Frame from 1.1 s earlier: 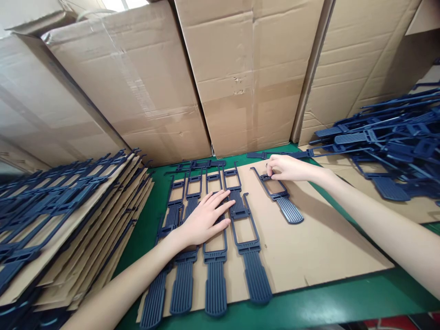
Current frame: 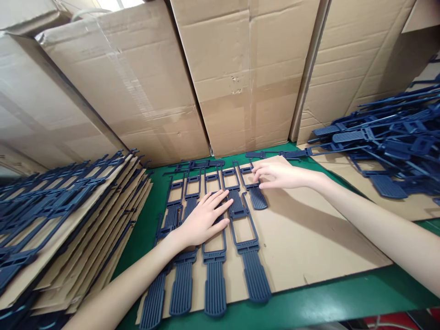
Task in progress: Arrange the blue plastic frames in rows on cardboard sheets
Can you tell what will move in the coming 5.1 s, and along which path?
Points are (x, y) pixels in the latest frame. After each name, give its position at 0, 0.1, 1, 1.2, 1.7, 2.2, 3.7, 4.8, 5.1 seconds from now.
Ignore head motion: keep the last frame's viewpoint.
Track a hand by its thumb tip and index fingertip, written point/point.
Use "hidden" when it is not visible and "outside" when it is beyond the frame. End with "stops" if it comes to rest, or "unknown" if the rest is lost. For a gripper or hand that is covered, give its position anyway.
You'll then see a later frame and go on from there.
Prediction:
long blue plastic frame: hidden hidden (328, 143) (333, 139) (294, 138) (301, 171) (291, 183) (284, 226) (278, 229)
right hand: (260, 186)/(257, 185) (264, 175)/(262, 174) (310, 152)/(300, 146) (312, 145)/(299, 138) (295, 129)/(306, 117) (314, 177)/(290, 172) (289, 164)/(283, 166) (272, 205)/(272, 207) (270, 212)/(265, 209)

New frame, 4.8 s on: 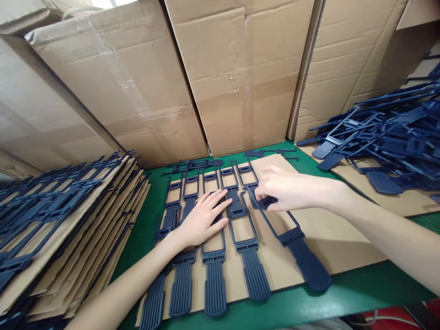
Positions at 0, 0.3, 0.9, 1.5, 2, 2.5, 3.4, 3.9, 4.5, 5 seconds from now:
long blue plastic frame: (283, 225) (277, 228) (273, 227) stops
short blue plastic frame: (269, 152) (269, 152) (269, 152) (269, 152) (269, 152) (269, 152) (269, 152) (275, 147) (304, 132) (303, 182)
right hand: (271, 203)/(270, 206) (268, 210)/(264, 208) (264, 211)/(262, 208) (260, 212)/(253, 210) (265, 214)/(249, 195) (262, 213)/(248, 198) (291, 157)/(290, 159) (300, 147)/(297, 148) (314, 110)/(310, 105) (291, 145)/(286, 138)

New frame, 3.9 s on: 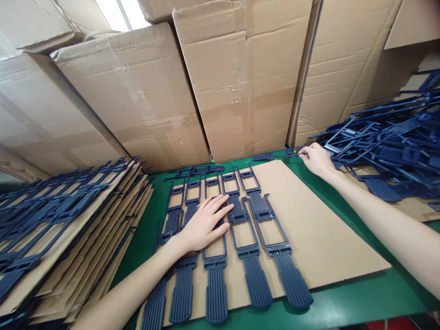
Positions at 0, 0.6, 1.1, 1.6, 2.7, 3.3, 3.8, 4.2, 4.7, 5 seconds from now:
short blue plastic frame: (276, 154) (303, 140) (304, 188) (305, 202) (302, 191) (287, 197) (280, 182) (268, 180) stops
right hand: (301, 154)/(298, 155) (312, 120)/(308, 115) (291, 152)/(286, 146) (293, 171)/(287, 166) (296, 175)/(290, 172) (286, 188)/(279, 184) (279, 173)/(278, 169) (272, 172)/(269, 170) stops

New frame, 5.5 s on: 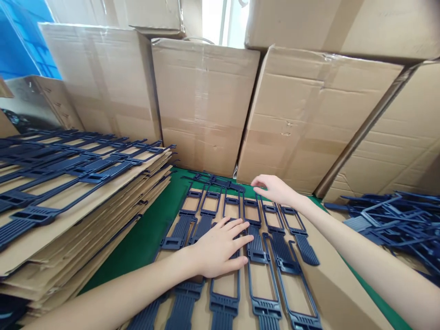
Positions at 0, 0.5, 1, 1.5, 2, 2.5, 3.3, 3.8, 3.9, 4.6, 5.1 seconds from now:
long blue plastic frame: (219, 182) (209, 180) (210, 176) (228, 164) (285, 182) (318, 178) (367, 238) (361, 223) (355, 223) (344, 265) (338, 283)
long blue plastic frame: (211, 183) (211, 183) (211, 184) (233, 175) (287, 192) (280, 191) stops
left hand: (248, 263)/(255, 239) (249, 266)/(253, 240) (249, 266)/(252, 240) (248, 266)/(252, 240) (246, 263)/(254, 240) (245, 260)/(255, 238) (246, 251)/(257, 235) stops
right hand: (256, 189)/(253, 189) (222, 185)/(221, 180) (222, 181)/(221, 180) (247, 166)/(244, 166) (301, 186)/(298, 186) (323, 181)/(318, 178) (361, 217)/(337, 218) (361, 221)/(354, 222) (355, 224)/(348, 222) (340, 245)/(345, 257) (338, 264)/(357, 297)

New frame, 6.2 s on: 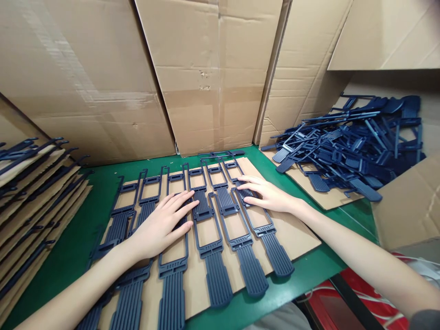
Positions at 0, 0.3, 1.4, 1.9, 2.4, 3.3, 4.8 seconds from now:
short blue plastic frame: (289, 147) (289, 147) (292, 145) (274, 160) (266, 164) (271, 179) (254, 174)
right hand: (246, 200)/(236, 191) (246, 200)/(237, 192) (287, 164)/(279, 161) (267, 167)/(267, 154) (263, 172)/(264, 155) (264, 174)/(263, 161) (260, 172)/(258, 170)

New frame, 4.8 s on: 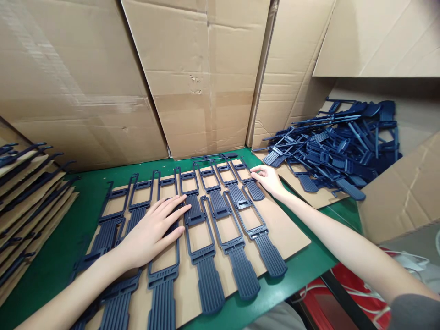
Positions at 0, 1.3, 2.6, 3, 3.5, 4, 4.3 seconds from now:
long blue plastic frame: (214, 159) (213, 159) (317, 212) (289, 227) (282, 222) (284, 217) (287, 216)
right hand: (252, 174)/(251, 173) (221, 158)/(218, 160) (306, 208)/(310, 209) (286, 208)/(282, 198) (273, 207)/(270, 196) (276, 200)/(275, 192) (281, 198)/(278, 190)

